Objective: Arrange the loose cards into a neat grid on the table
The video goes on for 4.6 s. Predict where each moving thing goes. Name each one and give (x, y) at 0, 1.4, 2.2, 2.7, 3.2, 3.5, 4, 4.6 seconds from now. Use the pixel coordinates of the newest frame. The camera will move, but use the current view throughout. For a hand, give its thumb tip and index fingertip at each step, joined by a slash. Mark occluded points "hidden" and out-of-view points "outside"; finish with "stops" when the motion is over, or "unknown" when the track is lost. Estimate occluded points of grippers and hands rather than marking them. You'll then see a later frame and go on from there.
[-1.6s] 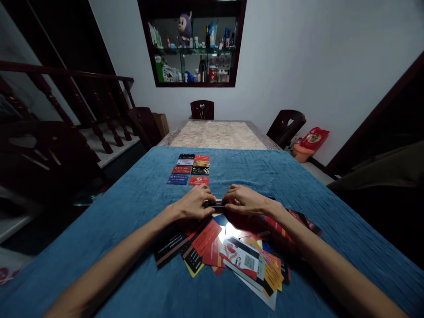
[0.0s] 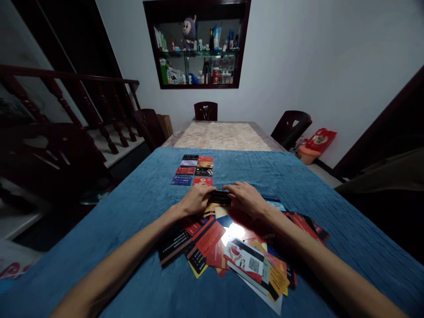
black card with white text: (220, 197) (216, 187) (203, 174) (191, 157) (188, 151) (189, 153) stops
left hand: (208, 196)/(218, 193) (206, 190)/(213, 181) (196, 183)/(204, 170) (184, 165)/(191, 155) (184, 158)/(188, 153) (184, 157)/(188, 154) stops
right hand: (229, 195)/(223, 191) (228, 192)/(224, 183) (214, 185)/(211, 172) (201, 165)/(199, 156) (197, 158)/(194, 151) (196, 158)/(194, 153) (196, 158)/(194, 155) (196, 160)/(195, 157)

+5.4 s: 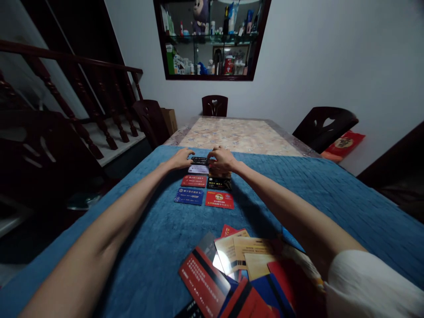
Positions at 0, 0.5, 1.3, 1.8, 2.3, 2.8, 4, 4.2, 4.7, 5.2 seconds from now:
bright red card with black stripe: (246, 303) (246, 303) (246, 303) (246, 303) (232, 308) (234, 283) (240, 254) (240, 251) (246, 247) (246, 241)
left hand: (191, 161)/(195, 156) (193, 166)/(197, 165) (210, 220)/(216, 223) (223, 260)/(229, 264) (233, 285)/(238, 293) (237, 299)/outside (229, 281)/(239, 277) (230, 280)/(240, 276) (232, 278)/(240, 272) (231, 276)/(244, 276)
right hand: (211, 162)/(208, 159) (215, 166)/(213, 168) (240, 212)/(239, 214) (257, 317)/(244, 302) outside/(240, 303) (259, 309)/(247, 300) (266, 270)/(253, 264) (265, 272)/(254, 258) (260, 277)/(251, 274) (268, 265)/(262, 265)

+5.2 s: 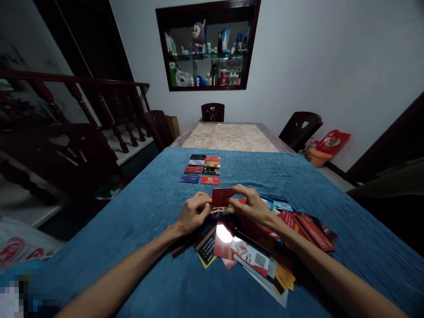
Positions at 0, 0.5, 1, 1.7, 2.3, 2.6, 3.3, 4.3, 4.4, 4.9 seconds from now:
bright red card with black stripe: (223, 197) (225, 201) (219, 205) (215, 198) (216, 198) (216, 198) (218, 199) (216, 166) (216, 161) (214, 155)
left hand: (211, 205)/(217, 206) (209, 200)/(208, 204) (210, 204)/(213, 203) (203, 196)/(206, 196) (203, 197)/(207, 191) (204, 200)/(207, 190) (208, 207)/(214, 189) (208, 171)/(213, 163) (208, 166)/(212, 161) (207, 158)/(209, 156)
right hand: (228, 198)/(226, 200) (230, 197)/(225, 197) (228, 202)/(220, 200) (226, 202)/(220, 189) (228, 202)/(220, 189) (228, 202)/(220, 188) (230, 206)/(223, 193) (224, 172)/(222, 164) (223, 168)/(222, 162) (221, 159)/(219, 156)

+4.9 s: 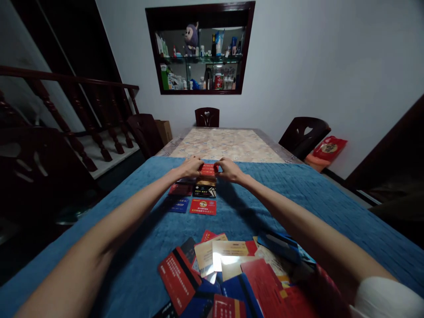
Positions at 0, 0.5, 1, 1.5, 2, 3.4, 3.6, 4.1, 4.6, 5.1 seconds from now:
left hand: (199, 174)/(201, 170) (198, 173)/(202, 171) (197, 175)/(202, 174) (197, 176)/(202, 174) (197, 173)/(204, 171) (183, 231)/(196, 226) (174, 244)/(187, 241) (164, 276)/(183, 260) (166, 285)/(185, 262) (167, 285)/(179, 270)
right hand: (217, 174)/(215, 170) (216, 174)/(213, 172) (215, 175)/(213, 173) (216, 175)/(212, 173) (215, 174)/(212, 171) (208, 241)/(201, 231) (194, 264)/(190, 254) (187, 316)/(184, 282) (185, 306)/(183, 282) (186, 302)/(182, 282)

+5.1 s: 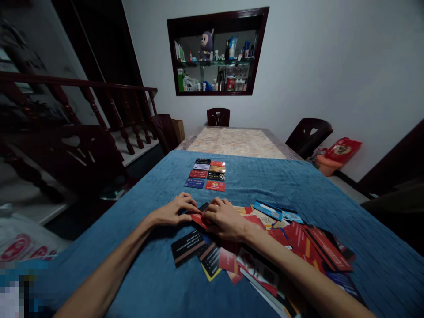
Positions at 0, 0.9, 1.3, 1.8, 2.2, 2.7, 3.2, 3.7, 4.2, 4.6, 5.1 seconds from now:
dark red card with black stripe: (199, 220) (202, 212) (203, 211) (206, 205) (206, 201) (205, 205) (205, 206) (203, 202) stops
left hand: (195, 219)/(202, 215) (191, 207)/(195, 210) (192, 206)/(194, 208) (195, 205)/(199, 206) (201, 210)/(204, 210) (191, 200)/(197, 199) (196, 203)/(198, 203) (192, 199)/(194, 198) (193, 200)/(196, 198) (193, 203)/(197, 194) (194, 207)/(201, 191)
right hand: (206, 230)/(203, 222) (211, 217)/(204, 215) (212, 217)/(206, 212) (209, 213)/(208, 212) (213, 203)/(209, 203) (212, 201)/(210, 200) (211, 204)/(209, 199) (214, 207)/(208, 194) (213, 205)/(209, 194) (212, 207)/(209, 195) (214, 208)/(212, 195)

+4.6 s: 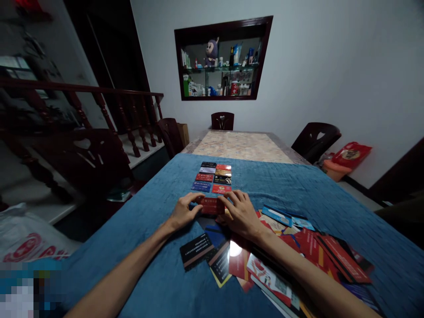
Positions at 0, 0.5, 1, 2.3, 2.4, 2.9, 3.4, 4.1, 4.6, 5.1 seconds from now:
dark red card with black stripe: (211, 206) (214, 204) (206, 185) (203, 174) (203, 174) (203, 175) (205, 175) (213, 178) stops
left hand: (201, 206)/(205, 197) (201, 210)/(208, 194) (197, 193)/(203, 181) (198, 180)/(201, 179) (199, 179)/(201, 179) (198, 178)/(203, 177) (199, 178)/(201, 177) (210, 180)/(213, 182) (237, 224)/(243, 226) (257, 276)/(269, 267)
right hand: (220, 211)/(217, 198) (222, 212)/(220, 198) (215, 196)/(212, 183) (211, 181)/(211, 179) (212, 181)/(211, 179) (212, 181)/(211, 180) (212, 180)/(211, 178) (238, 191)/(235, 190) (252, 214)/(248, 214) (256, 222)/(251, 223)

